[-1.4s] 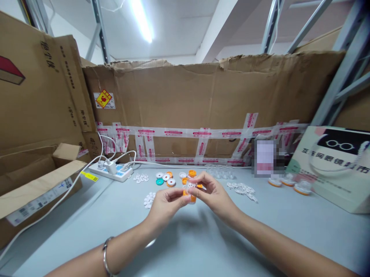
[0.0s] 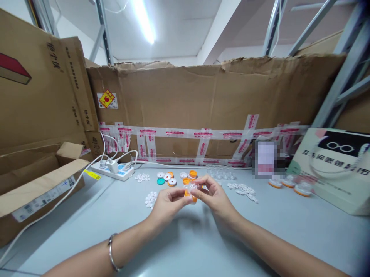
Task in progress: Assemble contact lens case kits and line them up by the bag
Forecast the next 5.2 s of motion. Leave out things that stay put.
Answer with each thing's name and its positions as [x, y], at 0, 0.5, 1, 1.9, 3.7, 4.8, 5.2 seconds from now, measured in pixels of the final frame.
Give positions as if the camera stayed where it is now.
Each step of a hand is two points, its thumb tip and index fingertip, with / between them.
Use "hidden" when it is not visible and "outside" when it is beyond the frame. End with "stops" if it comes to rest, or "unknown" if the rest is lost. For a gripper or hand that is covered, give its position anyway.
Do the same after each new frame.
orange lens case with clear cover: [191, 193] [192, 194] [191, 192] [187, 187] [295, 189] [300, 188] [300, 188]
left hand: [194, 196]/[195, 193] [196, 197]/[196, 195] [195, 196]/[194, 195] [185, 188]/[190, 190] [179, 189]/[182, 189] [196, 213]/[196, 215] [192, 205]/[192, 206]
right hand: [192, 189]/[196, 186] [193, 190]/[196, 187] [194, 189]/[196, 186] [190, 197]/[192, 178] [281, 178]/[298, 176] [215, 190]/[216, 194] [210, 199]/[210, 204]

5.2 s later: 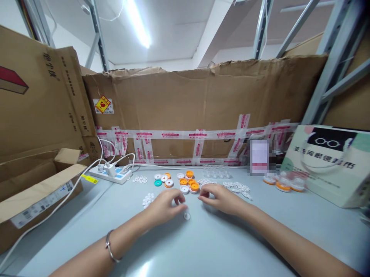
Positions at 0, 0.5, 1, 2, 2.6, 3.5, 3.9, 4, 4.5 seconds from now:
round white case lid: [169, 182] [171, 182] [190, 204] [184, 208] stops
left hand: [183, 204]/[184, 204] [169, 184]/[172, 186] [180, 201]/[186, 208] [131, 194]/[133, 195] [133, 196]/[135, 198] [184, 204]/[184, 205] [182, 208]/[184, 210] [182, 209]/[184, 211] [179, 208]/[184, 210]
right hand: [200, 197]/[201, 202] [203, 197]/[204, 202] [203, 194]/[205, 199] [187, 214]/[187, 208] [187, 213]/[185, 208] [185, 212]/[184, 207] [184, 213]/[182, 207] [185, 213]/[181, 207] [186, 211]/[183, 203]

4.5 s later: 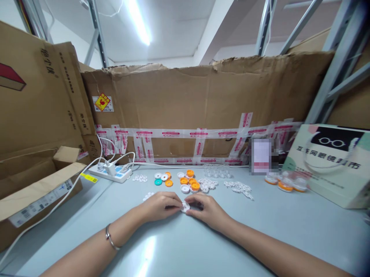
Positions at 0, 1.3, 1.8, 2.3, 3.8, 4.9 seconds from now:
left hand: [180, 209]/[185, 210] [179, 209]/[184, 212] [178, 210]/[184, 212] [150, 190]/[154, 193] [164, 195]/[168, 196] [178, 211]/[183, 214]
right hand: [187, 212]/[184, 203] [185, 212]/[182, 213] [186, 212]/[185, 215] [187, 211]/[185, 207] [185, 216]/[180, 206] [185, 216]/[181, 207]

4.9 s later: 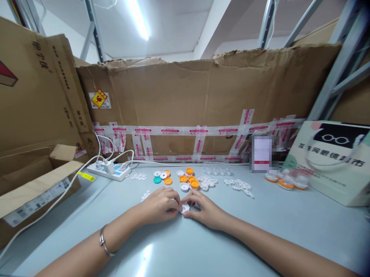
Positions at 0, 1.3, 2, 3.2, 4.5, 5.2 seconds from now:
round white case lid: [184, 208] [184, 209] [184, 207] [186, 204] [186, 199] [183, 200]
left hand: [176, 210]/[182, 214] [149, 196]/[150, 202] [179, 205]/[179, 210] [178, 201]/[181, 201] [181, 200]/[182, 202] [182, 201]/[180, 194]
right hand: [184, 215]/[180, 206] [188, 193]/[185, 190] [186, 214]/[181, 205] [189, 212]/[184, 201] [186, 204]/[191, 196] [184, 207]/[191, 199]

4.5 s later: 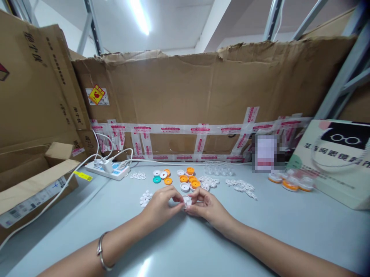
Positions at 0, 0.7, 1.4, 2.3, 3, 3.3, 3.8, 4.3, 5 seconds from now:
round white case lid: [187, 203] [184, 205] [190, 203] [193, 199] [191, 203] [190, 210] [197, 198] [197, 196] [200, 198]
round orange case cap: [196, 184] [196, 184] [196, 184] [196, 184] [196, 184] [198, 184] [193, 179] [188, 190] [193, 196]
left hand: [182, 204]/[182, 206] [182, 205]/[181, 197] [192, 185]/[196, 181] [191, 201]/[187, 198] [188, 199]/[186, 200] [198, 187]/[196, 179] [193, 182]/[197, 173] [190, 197]/[194, 185] [195, 204]/[197, 191]
right hand: [187, 209]/[192, 200] [185, 212]/[192, 203] [192, 210]/[187, 196] [192, 207]/[189, 192] [191, 213]/[187, 196] [192, 222]/[186, 203] [197, 208]/[192, 192] [195, 205]/[194, 190] [193, 206]/[197, 197]

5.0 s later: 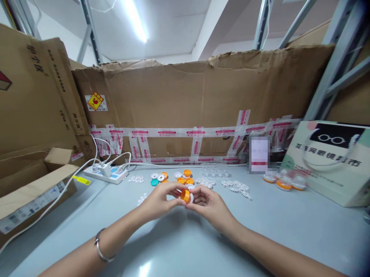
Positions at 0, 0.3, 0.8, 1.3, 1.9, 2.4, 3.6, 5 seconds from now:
round orange case cap: [185, 196] [184, 196] [183, 198] [181, 198] [182, 213] [180, 218] [177, 216] [177, 216]
white lens holder frame: hidden hidden hidden hidden hidden [222, 182] [183, 197] [180, 199]
small white lens basket: hidden hidden hidden hidden hidden hidden [206, 183] [183, 199]
left hand: [186, 203]/[189, 192] [186, 203]/[188, 191] [185, 206]/[188, 194] [185, 208]/[187, 195] [184, 222]/[185, 215] [180, 226]/[182, 218] [177, 198]/[179, 199] [183, 201]/[179, 199]
right hand: [184, 206]/[189, 197] [185, 205]/[187, 192] [188, 208]/[188, 195] [185, 197]/[182, 195] [183, 212]/[186, 206] [225, 184]/[219, 182] [206, 180]/[208, 181] [191, 201]/[186, 207]

